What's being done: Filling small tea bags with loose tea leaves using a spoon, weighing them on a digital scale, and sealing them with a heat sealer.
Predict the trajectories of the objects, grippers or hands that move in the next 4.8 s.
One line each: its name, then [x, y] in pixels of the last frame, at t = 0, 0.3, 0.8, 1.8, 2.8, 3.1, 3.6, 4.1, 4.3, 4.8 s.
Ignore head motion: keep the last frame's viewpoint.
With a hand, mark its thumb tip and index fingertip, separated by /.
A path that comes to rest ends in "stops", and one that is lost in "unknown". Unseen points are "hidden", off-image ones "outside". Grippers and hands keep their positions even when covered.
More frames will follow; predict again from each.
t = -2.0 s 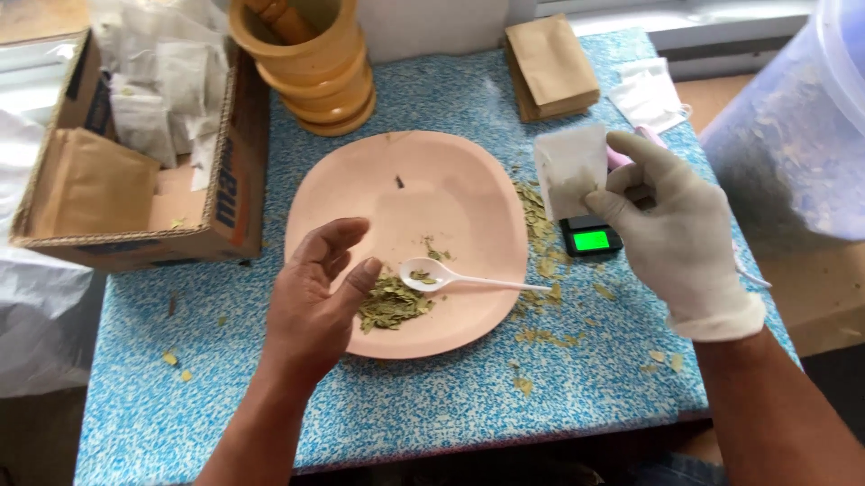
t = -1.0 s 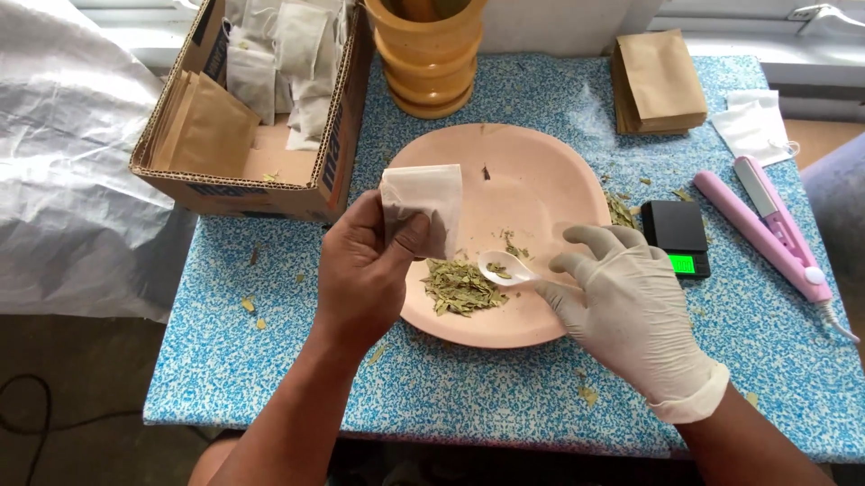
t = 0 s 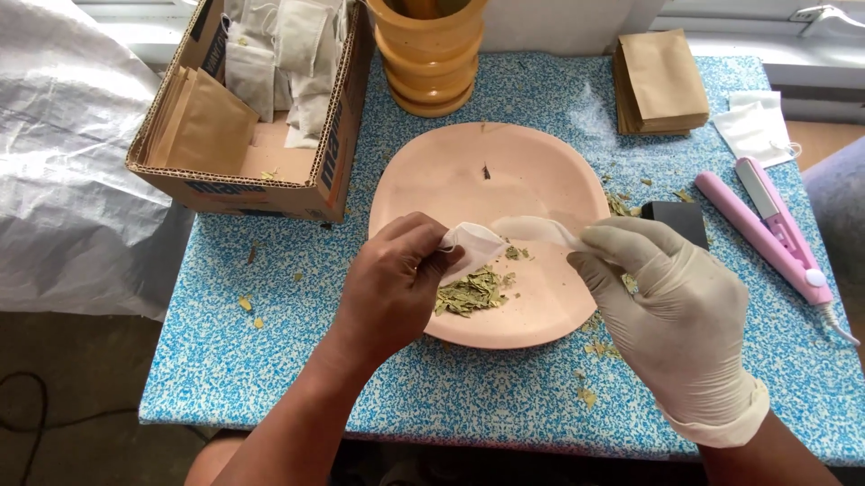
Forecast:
white drawstring tea bag with leaves: [469, 250] [479, 256] [478, 251] [498, 262] [491, 257] [490, 257] [486, 249] [480, 240] [491, 251] [493, 260]
white plastic spoon: [562, 238] [557, 251] [555, 259] [543, 270] [536, 269] [533, 269] [543, 266] [549, 261] [538, 264] [531, 272]
left hand: [454, 247]/[447, 260] [463, 257]/[457, 259] [473, 281]/[470, 208] [470, 262]/[477, 227] [476, 271]/[476, 213] [479, 270]/[476, 212] [474, 267]/[467, 206] [468, 263]/[459, 201] [477, 269]/[471, 209] [466, 256]/[482, 219]
right hand: [577, 250]/[585, 237] [566, 260]/[575, 244] [562, 267]/[569, 249] [552, 281]/[555, 261] [546, 287]/[547, 268] [543, 285]/[541, 270] [549, 282]/[548, 265] [553, 279]/[552, 261] [549, 280]/[549, 263] [544, 286]/[545, 270]

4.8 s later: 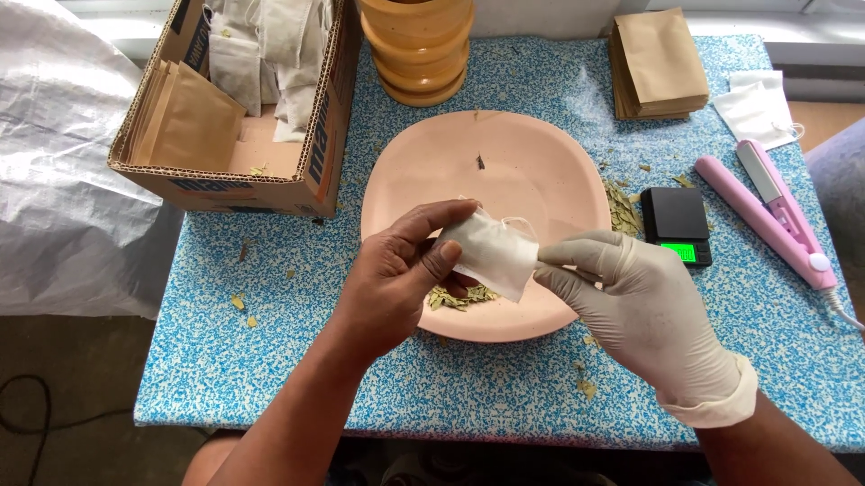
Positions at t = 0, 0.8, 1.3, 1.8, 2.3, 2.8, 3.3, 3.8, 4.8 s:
white drawstring tea bag with leaves: [487, 252] [483, 240] [488, 250] [475, 235] [474, 242] [473, 245] [481, 257] [482, 257] [475, 248]
white plastic spoon: [527, 263] [538, 256] [531, 261] [544, 255] [537, 261] [532, 265] [527, 266] [529, 265] [534, 266]
left hand: [458, 249]/[474, 211] [459, 252]/[463, 202] [459, 249]/[474, 210] [446, 240]/[453, 194] [457, 248]/[459, 199] [460, 250]/[460, 197] [456, 247]/[474, 207] [465, 263]/[478, 205] [484, 288]/[470, 194]

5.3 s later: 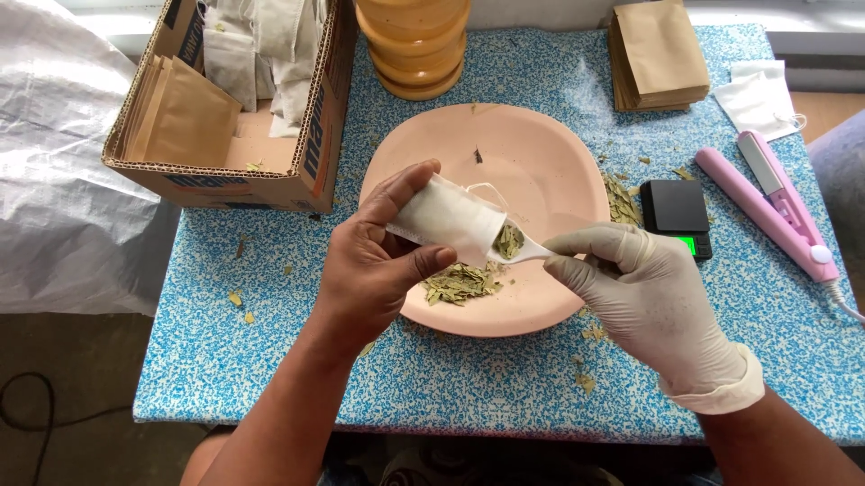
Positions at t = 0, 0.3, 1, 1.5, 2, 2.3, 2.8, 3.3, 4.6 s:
white drawstring tea bag with leaves: [447, 219] [451, 228] [418, 199] [453, 226] [502, 244] [501, 250] [502, 249] [503, 256] [498, 263]
white plastic spoon: [543, 251] [546, 252] [506, 274] [511, 288] stops
left hand: [455, 255]/[433, 172] [433, 228]/[427, 185] [395, 208]/[379, 161] [416, 220]/[411, 205] [478, 255]/[481, 232] [489, 261]/[489, 244] [510, 280]/[506, 241] [508, 276]/[506, 244] [489, 267]/[466, 258]
right hand: [547, 269]/[547, 250] [551, 267]/[553, 250] [514, 281]/[520, 269] [502, 284]/[500, 249] [541, 253]/[536, 240] [537, 254]/[534, 239] [545, 245]/[541, 233] [543, 252]/[545, 234] [516, 274]/[517, 250]

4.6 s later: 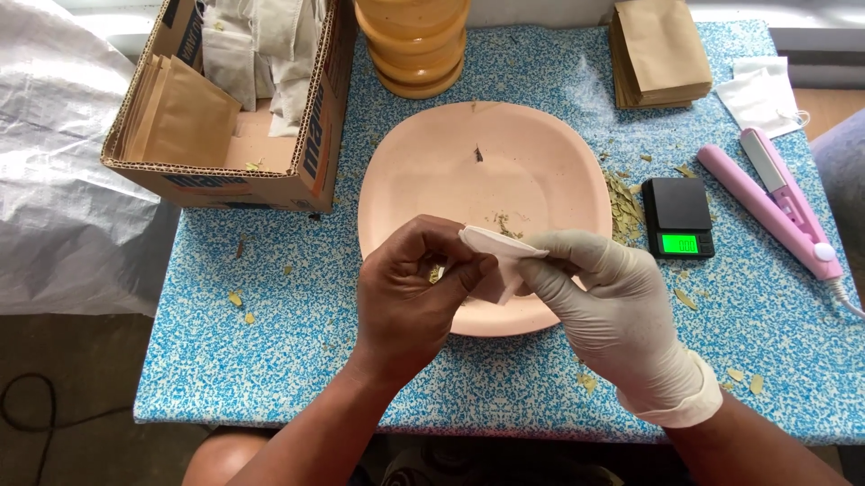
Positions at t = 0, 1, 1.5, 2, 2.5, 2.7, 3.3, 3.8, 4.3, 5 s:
white drawstring tea bag with leaves: [497, 262] [494, 226] [487, 228] [498, 253] [498, 260] [495, 263] [492, 272] [487, 275] [486, 269] [482, 267]
left hand: [489, 266]/[465, 257] [498, 263]/[484, 216] [495, 256]/[489, 222] [494, 256]/[499, 245] [496, 258]/[502, 248] [496, 260]/[506, 241] [494, 260]/[504, 250] [489, 259]/[498, 257] [493, 266]/[501, 247] [497, 265]/[505, 250]
right hand: [516, 274]/[516, 249] [512, 258]/[512, 234] [513, 261]/[513, 236] [539, 244]/[540, 205] [532, 247]/[534, 221] [527, 252]/[529, 228] [527, 255]/[522, 241] [522, 263]/[510, 248] [534, 264]/[505, 255] [522, 270]/[515, 254]

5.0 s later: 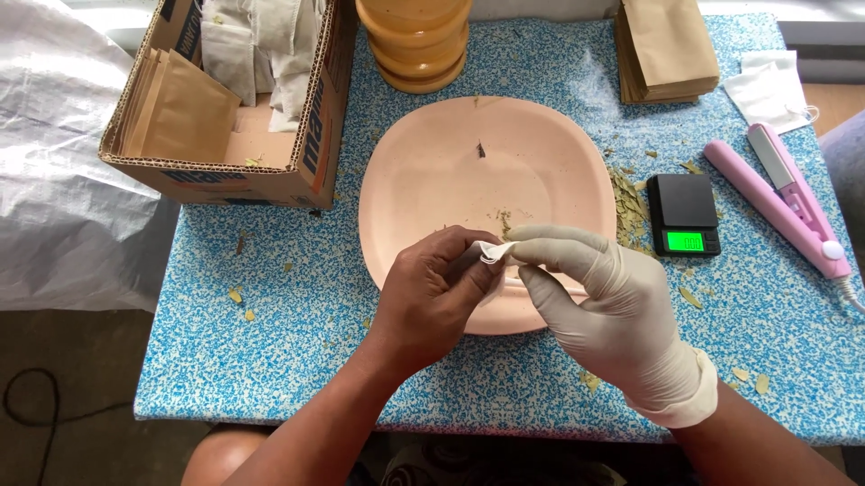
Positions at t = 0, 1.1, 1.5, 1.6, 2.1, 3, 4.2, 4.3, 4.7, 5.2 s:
white drawstring tea bag with leaves: [484, 265] [493, 262] [495, 266] [495, 267] [497, 272] [496, 259] [427, 210] [422, 207] [457, 219] [481, 229]
small thin tea stem: hidden hidden hidden hidden hidden [548, 229] [483, 140] stops
left hand: [499, 262]/[507, 247] [499, 270]/[501, 227] [502, 275]/[518, 237] [504, 274]/[519, 238] [505, 281]/[517, 235] [494, 275]/[499, 221] [422, 200]/[420, 182] [416, 195]/[417, 181] [451, 208]/[450, 190] [470, 225]/[470, 202]
right hand: [525, 268]/[518, 251] [522, 275]/[511, 262] [524, 275]/[513, 263] [526, 276]/[515, 266] [533, 265]/[524, 264] [574, 225]/[568, 216] [491, 135]/[478, 113] [486, 162]/[471, 142] [474, 231]/[476, 218] [509, 238]/[504, 230]

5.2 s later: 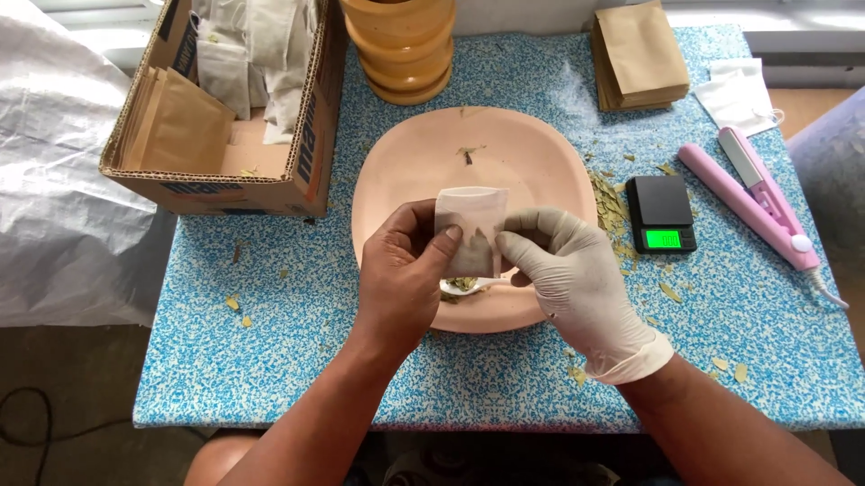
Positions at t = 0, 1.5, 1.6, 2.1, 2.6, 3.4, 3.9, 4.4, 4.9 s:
white drawstring tea bag with leaves: [469, 232] [680, 147] [703, 146] [560, 210] [506, 231] [506, 236] [489, 228] stops
left hand: [458, 228]/[458, 207] [446, 232]/[445, 199] [446, 231]/[444, 199] [512, 245]/[508, 212] [495, 241]/[495, 209] [494, 239]/[484, 210] [484, 233]/[473, 208] stops
right hand: [496, 240]/[491, 233] [700, 173]/[711, 163] [720, 176]/[731, 164] [590, 236]/[594, 215] [541, 255]/[537, 232] [539, 259]/[537, 236] [645, 202]/[637, 171] [693, 200]/[662, 173] [694, 206]/[656, 178]

